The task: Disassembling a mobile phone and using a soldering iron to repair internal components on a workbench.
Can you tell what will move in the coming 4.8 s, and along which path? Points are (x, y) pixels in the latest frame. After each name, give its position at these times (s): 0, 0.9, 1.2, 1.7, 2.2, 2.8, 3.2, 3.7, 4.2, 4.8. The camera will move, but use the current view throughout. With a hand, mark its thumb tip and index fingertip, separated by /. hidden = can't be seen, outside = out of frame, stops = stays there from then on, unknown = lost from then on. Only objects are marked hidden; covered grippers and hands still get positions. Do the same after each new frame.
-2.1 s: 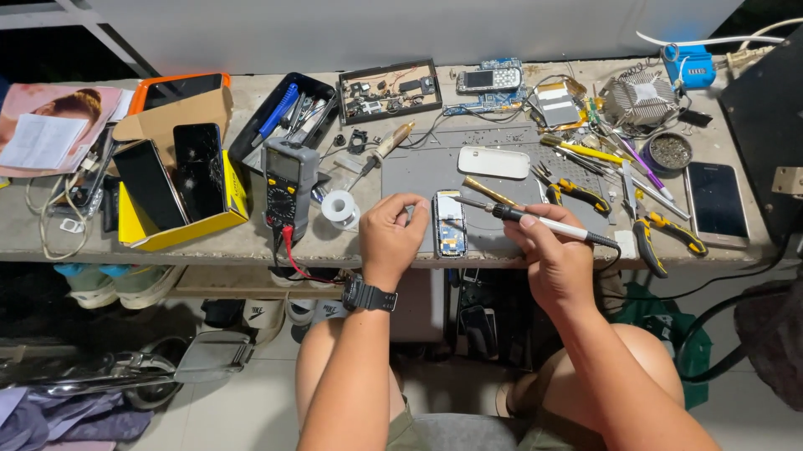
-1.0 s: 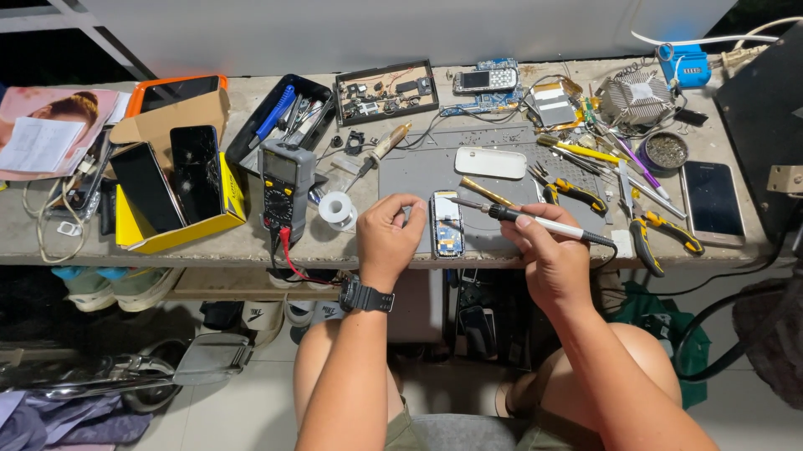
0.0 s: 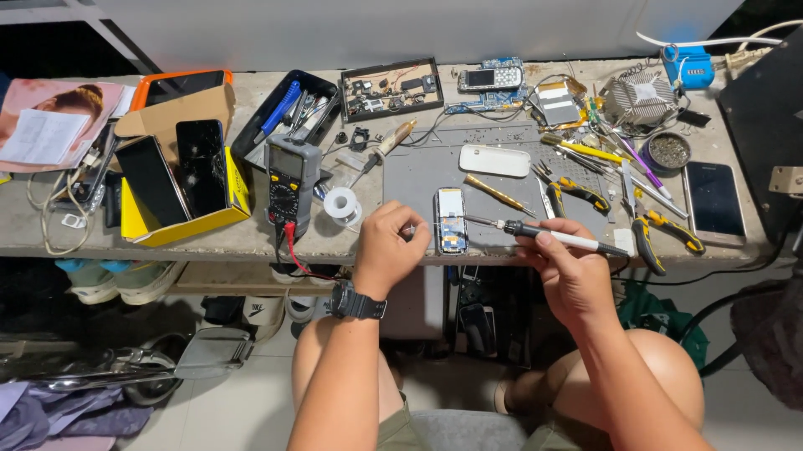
left hand: (422, 225)/(421, 232) (424, 227)/(420, 234) (424, 227)/(421, 233) (424, 227)/(420, 233) (424, 227)/(420, 233) (428, 227)/(423, 233) (431, 226)/(425, 233) (433, 225)/(426, 233) (433, 225)/(426, 233) (411, 221)/(408, 217)
right hand: (541, 235)/(546, 225) (525, 228)/(531, 226) stops

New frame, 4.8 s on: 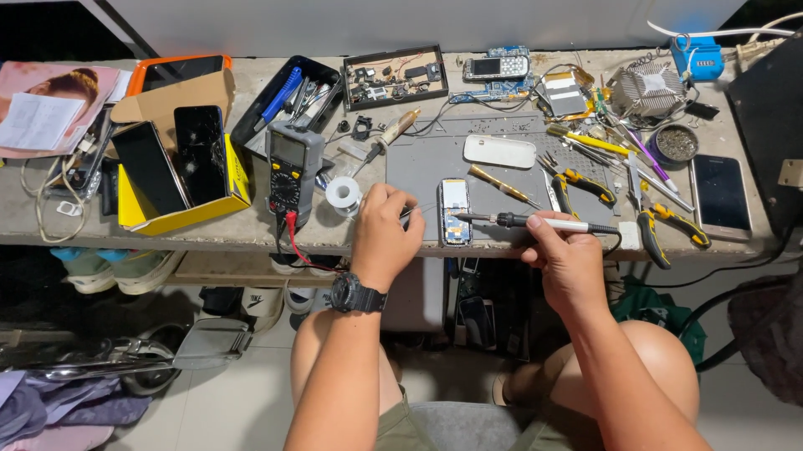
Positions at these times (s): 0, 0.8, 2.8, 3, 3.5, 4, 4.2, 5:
white and black soldering iron: (540, 223) (577, 224) (546, 216) (547, 216) (545, 216) (552, 216) (548, 216) (537, 215)
thin solder wire: (420, 208) (425, 191) (441, 194) (442, 193) (429, 203) stops
left hand: (415, 213)/(412, 209) (419, 199)/(421, 184) (441, 186)/(443, 178) (439, 185)/(441, 177) (424, 180)/(430, 166) (414, 178)/(423, 161) (406, 180)/(419, 162) (407, 182)/(422, 166)
right hand: (531, 218)/(535, 216) (573, 216)/(578, 215) (541, 208)/(546, 210) (542, 209)/(546, 210) (540, 209)/(545, 210) (546, 208)/(550, 209) (544, 208)/(548, 209) (533, 211)/(537, 211)

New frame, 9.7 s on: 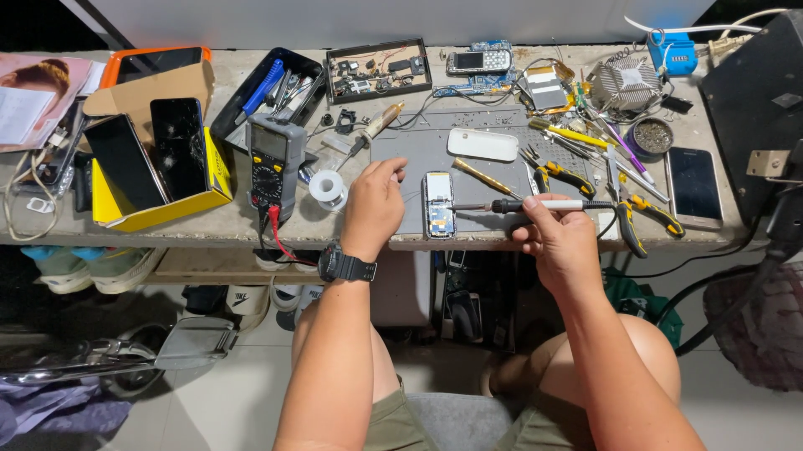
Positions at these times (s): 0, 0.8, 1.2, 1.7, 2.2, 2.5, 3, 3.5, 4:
white and black soldering iron: (533, 205) (589, 201) (734, 203) (704, 176) (730, 179) (755, 163) (782, 35) (737, 15) (721, 20)
right hand: (528, 198)/(531, 199) (595, 184)/(586, 199) (720, 182)/(728, 195) (684, 169)/(699, 153) (708, 166)/(728, 159) (749, 150)/(756, 150) (767, 27)/outside (719, 15)/(752, 0) (692, 24)/(701, 33)

